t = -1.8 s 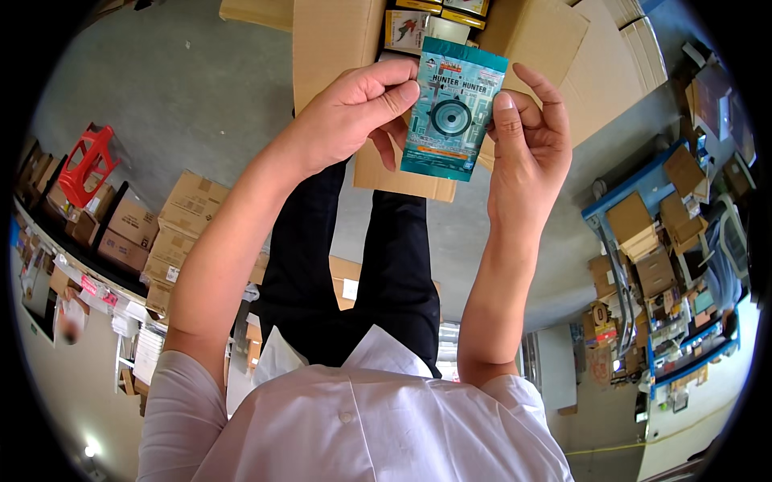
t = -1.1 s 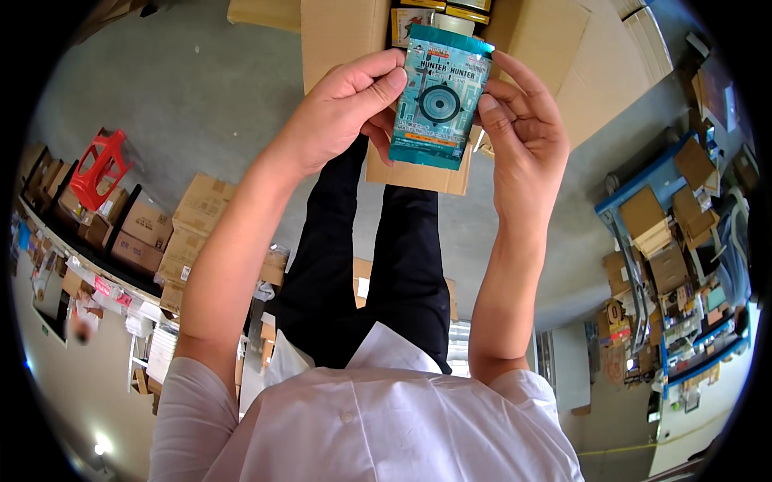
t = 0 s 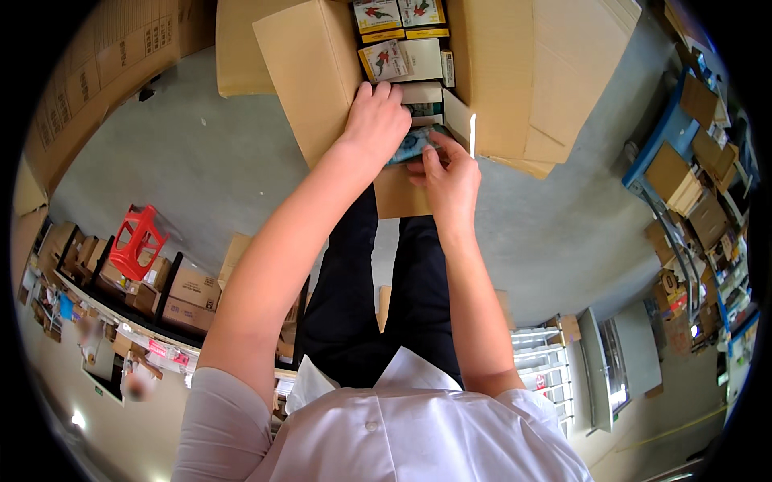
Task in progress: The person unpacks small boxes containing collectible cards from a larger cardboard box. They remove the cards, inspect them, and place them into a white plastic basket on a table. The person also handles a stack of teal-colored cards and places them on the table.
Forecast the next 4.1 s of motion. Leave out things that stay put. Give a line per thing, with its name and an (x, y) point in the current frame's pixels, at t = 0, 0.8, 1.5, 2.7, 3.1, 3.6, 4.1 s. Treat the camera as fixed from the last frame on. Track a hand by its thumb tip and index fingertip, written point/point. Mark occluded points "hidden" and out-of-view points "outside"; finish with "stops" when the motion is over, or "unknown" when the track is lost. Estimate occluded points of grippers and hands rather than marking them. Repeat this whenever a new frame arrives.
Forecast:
small white card box: (422, 114) (418, 99) (314, 157) (416, 208) (424, 172) (400, 136) (385, 130)
left hand: (389, 120)/(392, 110) (400, 110)/(404, 89) (298, 216)/(283, 145) (410, 221)/(425, 198) (403, 214)/(381, 122) (377, 155)/(365, 119) (387, 154)/(370, 119)
right hand: (428, 147)/(431, 135) (439, 175)/(426, 158) (464, 187)/(453, 167) (444, 213)/(462, 163) (456, 193)/(471, 144) (435, 160)/(447, 121) (433, 148)/(412, 101)

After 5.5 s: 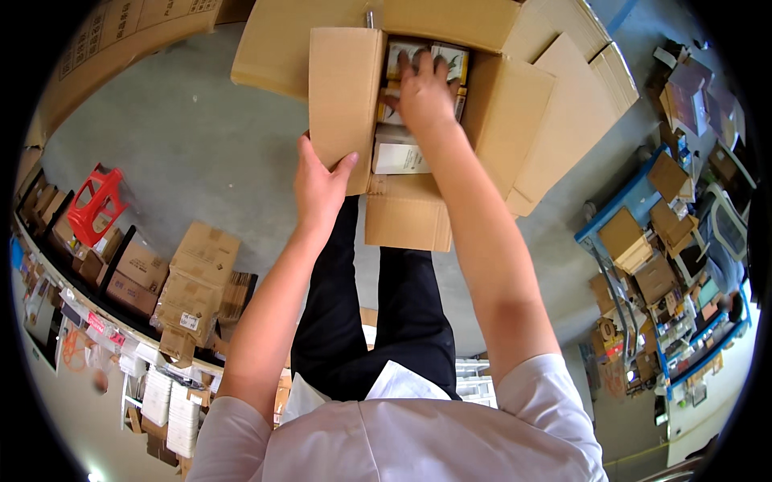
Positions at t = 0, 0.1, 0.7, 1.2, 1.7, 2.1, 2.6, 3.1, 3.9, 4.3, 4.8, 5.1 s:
open brown cardboard box: (419, 111) (420, 110) (422, 110) (411, 125) (272, 257) (188, 346) (122, 396) (123, 467) hidden hidden hidden (104, 468)
left hand: (353, 151)/(319, 132) (354, 153)/(321, 135) (356, 156)/(332, 146) (361, 195)/(353, 185) (258, 320)/(262, 309) (199, 390)/(193, 364) (160, 441)/(152, 420) outside/(153, 460) unknown
right hand: (387, 99)/(407, 56) (388, 113)/(406, 70) (414, 96)/(410, 77) (489, 162)/(498, 166) (331, 317)/(351, 309) (191, 422)/(196, 405) outside/(108, 478) outside unknown

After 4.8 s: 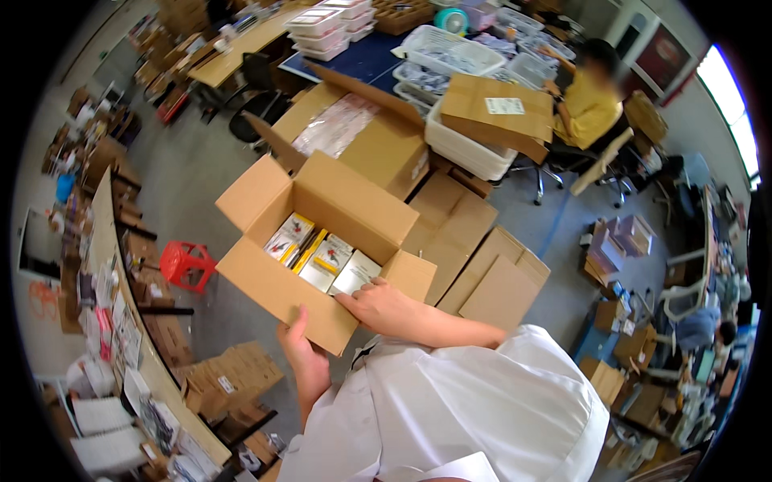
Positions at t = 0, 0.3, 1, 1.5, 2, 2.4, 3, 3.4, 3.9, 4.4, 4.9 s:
open brown cardboard box: (326, 253) (308, 264) (294, 293) (253, 273) (182, 237) (147, 244) (123, 283) (121, 325) (129, 353) (134, 357) (133, 359)
left hand: (301, 305)/(301, 292) (296, 315)/(296, 306) (242, 369)/(252, 368) (216, 348)/(220, 344) (78, 323)/(64, 320) (66, 303)/(55, 306) (118, 309)/(114, 309) (125, 341)/(129, 341) (137, 357)/(140, 356) (141, 355)/(145, 353) (149, 361)/(157, 361)
right hand: (360, 322)/(348, 298) (358, 325)/(344, 314) (332, 336)/(325, 329) (290, 299)/(286, 289) (212, 244)/(213, 241) (175, 243)/(174, 243) (141, 278)/(139, 280) (130, 310)/(128, 312) (126, 332)/(127, 332) (132, 334)/(132, 334) (118, 332)/(119, 338)

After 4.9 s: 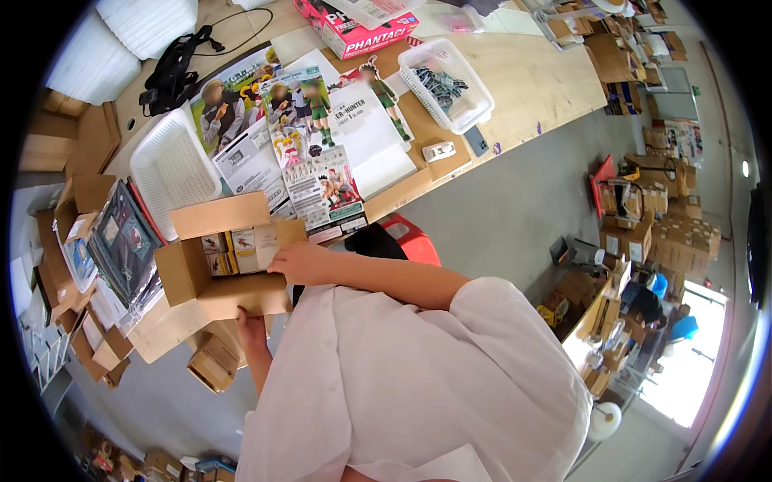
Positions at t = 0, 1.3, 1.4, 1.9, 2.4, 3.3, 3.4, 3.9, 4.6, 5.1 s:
stack of teal cards: hidden (421, 75) (421, 75) (416, 76) (414, 78) (425, 62) (428, 60) (451, 62) (459, 102) (446, 108)
left hand: (237, 310)/(238, 298) (319, 349)/(318, 360) (332, 349)/(332, 360) (360, 359)/(362, 360) (365, 351)/(368, 351) (371, 339)/(374, 335) (371, 340)/(374, 336) (377, 228)/(363, 225) (440, 90)/(419, 78) (404, 101)/(415, 87)
right hand: (286, 274)/(273, 271) (467, 81)/(462, 75) (452, 70)/(448, 64) (421, 81)/(417, 69) (420, 87)/(417, 73) (432, 70)/(431, 65) (435, 68)/(434, 64) (459, 70)/(454, 69) (464, 102)/(448, 102) (454, 109)/(445, 108)

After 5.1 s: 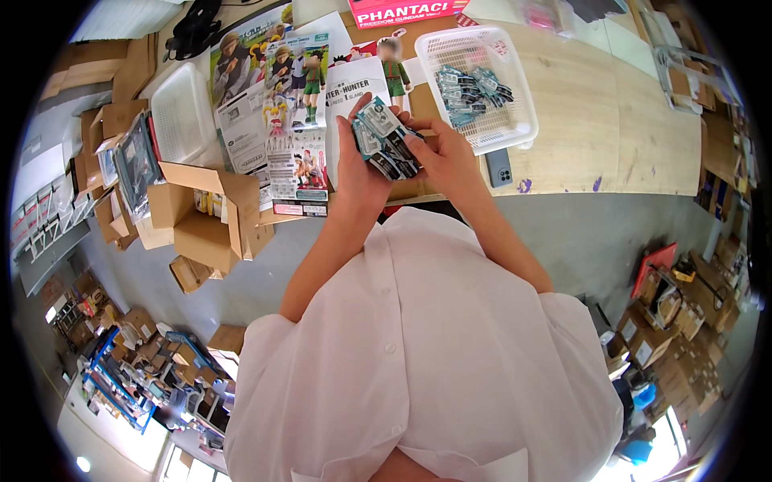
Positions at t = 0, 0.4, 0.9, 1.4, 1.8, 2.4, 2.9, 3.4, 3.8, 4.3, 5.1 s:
stack of teal cards: (387, 139) (386, 143) (351, 180) (294, 208) (291, 217) (288, 216) (296, 222) (303, 217) (293, 220) (291, 234) (265, 248)
left hand: (334, 119)/(370, 96) (351, 126)/(373, 104) (338, 146)/(357, 123) (300, 166)/(326, 151) (295, 182)/(316, 175) (292, 184)/(314, 172) (301, 190)/(316, 189) (312, 190)/(320, 189) (310, 190)/(315, 185) (314, 203)/(313, 183) (281, 192)/(290, 188)
right hand: (407, 140)/(408, 132) (381, 166)/(402, 126) (373, 162)/(378, 151) (327, 195)/(320, 188) (325, 217)/(320, 206) (318, 217)/(313, 201) (315, 235)/(311, 216) (330, 240)/(314, 222) (329, 228)/(312, 216) (319, 229)/(303, 218) (288, 239)/(274, 233)

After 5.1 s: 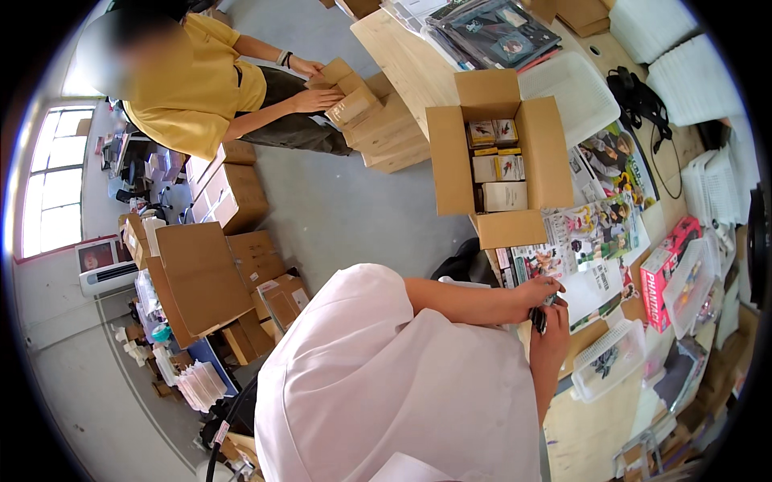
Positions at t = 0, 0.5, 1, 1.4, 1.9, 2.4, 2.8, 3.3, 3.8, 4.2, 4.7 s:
stack of teal cards: (542, 313) (540, 317) (549, 329) (524, 285) (449, 240) (564, 359) stops
left hand: (561, 286)/(563, 293) (558, 297)/(560, 300) (565, 307)/(566, 307) (533, 258)/(535, 264) (443, 217)/(450, 221) (575, 330)/(585, 340) stops
right hand: (539, 321)/(545, 308) (539, 327)/(546, 317) (544, 348)/(563, 332) (593, 374)/(611, 363) (611, 361)/(618, 355) (612, 348)/(617, 346) (607, 335)/(611, 336) (614, 338)/(615, 336) (597, 336)/(602, 331) stops

